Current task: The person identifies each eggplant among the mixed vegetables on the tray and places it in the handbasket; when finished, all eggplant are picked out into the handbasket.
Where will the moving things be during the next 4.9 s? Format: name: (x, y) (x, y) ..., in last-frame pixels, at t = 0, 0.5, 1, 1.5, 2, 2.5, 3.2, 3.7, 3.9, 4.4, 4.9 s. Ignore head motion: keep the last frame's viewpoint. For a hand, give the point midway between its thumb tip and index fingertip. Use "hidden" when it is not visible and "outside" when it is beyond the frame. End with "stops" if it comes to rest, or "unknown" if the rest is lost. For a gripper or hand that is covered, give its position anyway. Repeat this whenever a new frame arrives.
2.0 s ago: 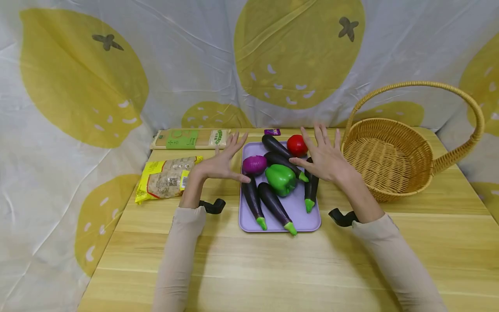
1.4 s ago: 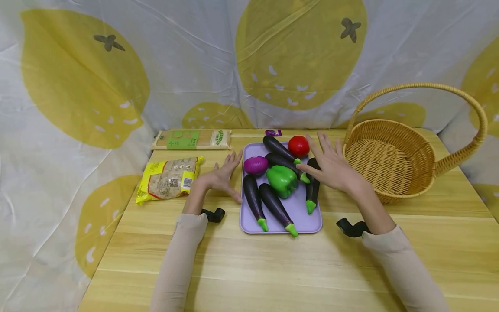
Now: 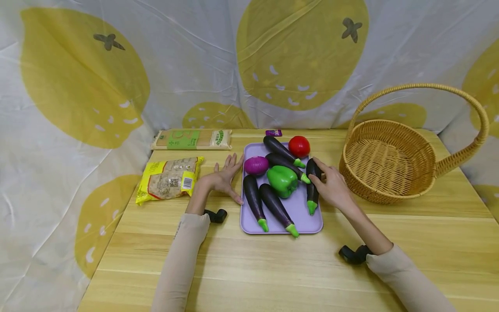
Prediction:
dark purple eggplant: (313, 185) (316, 179) (355, 155) (392, 154) (391, 148) (385, 149) stops
right hand: (308, 166) (311, 160) (344, 138) (375, 141) (372, 139) (369, 142) (368, 141) (359, 150) (334, 162) (273, 141) (265, 140)

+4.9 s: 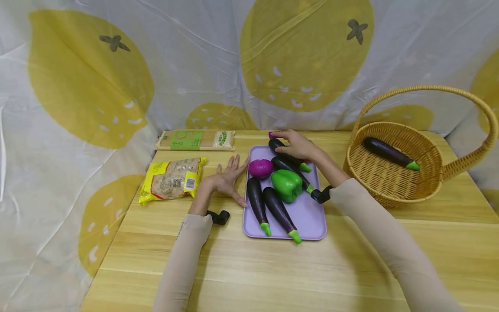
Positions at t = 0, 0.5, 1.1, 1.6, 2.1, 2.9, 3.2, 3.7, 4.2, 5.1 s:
dark purple eggplant: (287, 154) (287, 155) (287, 155) (286, 150) (292, 144) (337, 149) (362, 157) (387, 158) (385, 156) (378, 160)
right hand: (268, 141) (267, 144) (268, 145) (266, 137) (273, 129) (318, 135) (341, 142) (364, 144) (361, 144) (356, 149)

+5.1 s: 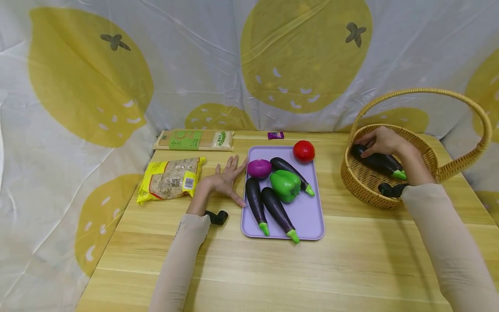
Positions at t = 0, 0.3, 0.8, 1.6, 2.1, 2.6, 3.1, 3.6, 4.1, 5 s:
dark purple eggplant: (291, 171) (291, 171) (291, 171) (291, 171) (291, 172) (301, 163) (341, 157) (379, 163) (382, 165) (377, 166)
right hand: (354, 150) (358, 144) (317, 152) (274, 159) (272, 162) (283, 150) (321, 144) (358, 148) (360, 152) (355, 156)

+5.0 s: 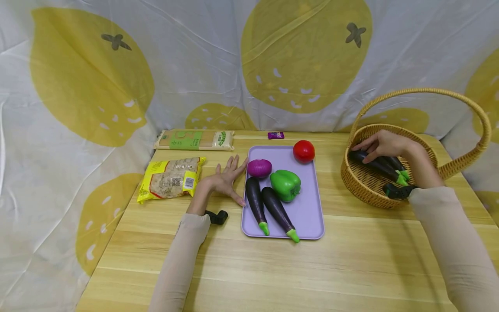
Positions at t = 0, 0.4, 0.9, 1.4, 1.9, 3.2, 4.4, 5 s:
dark purple eggplant: (278, 211) (278, 211) (278, 211) (278, 211) (278, 211) (284, 204) (373, 164) (388, 154)
right hand: (355, 156) (357, 159) (357, 155) (315, 181) (279, 209) (277, 200) (365, 158) (381, 147)

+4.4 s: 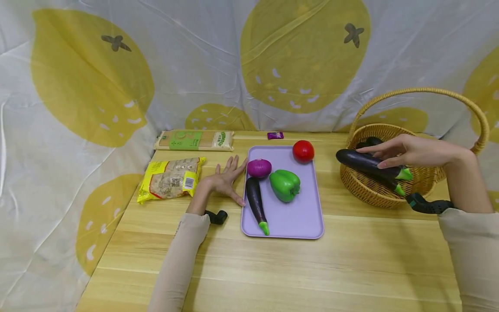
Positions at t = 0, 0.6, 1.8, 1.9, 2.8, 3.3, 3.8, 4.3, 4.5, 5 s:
dark purple eggplant: (372, 164) (387, 153) (386, 152) (387, 152) (374, 147) stops
right hand: (364, 157) (380, 146) (383, 144) (384, 145) (319, 169) (252, 200) (248, 195) (247, 195) (248, 196) (250, 199)

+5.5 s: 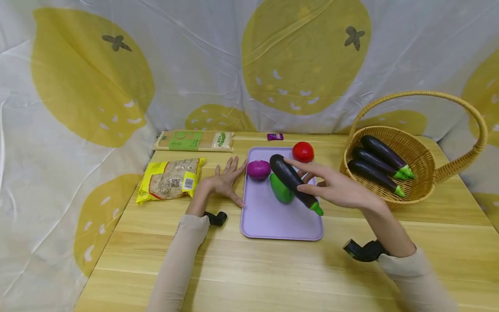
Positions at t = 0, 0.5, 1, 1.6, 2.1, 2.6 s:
dark purple eggplant: (293, 182) (359, 156) (385, 158) (378, 160) stops
right hand: (287, 175) (354, 147) (377, 149) (371, 152) (372, 156) (372, 156)

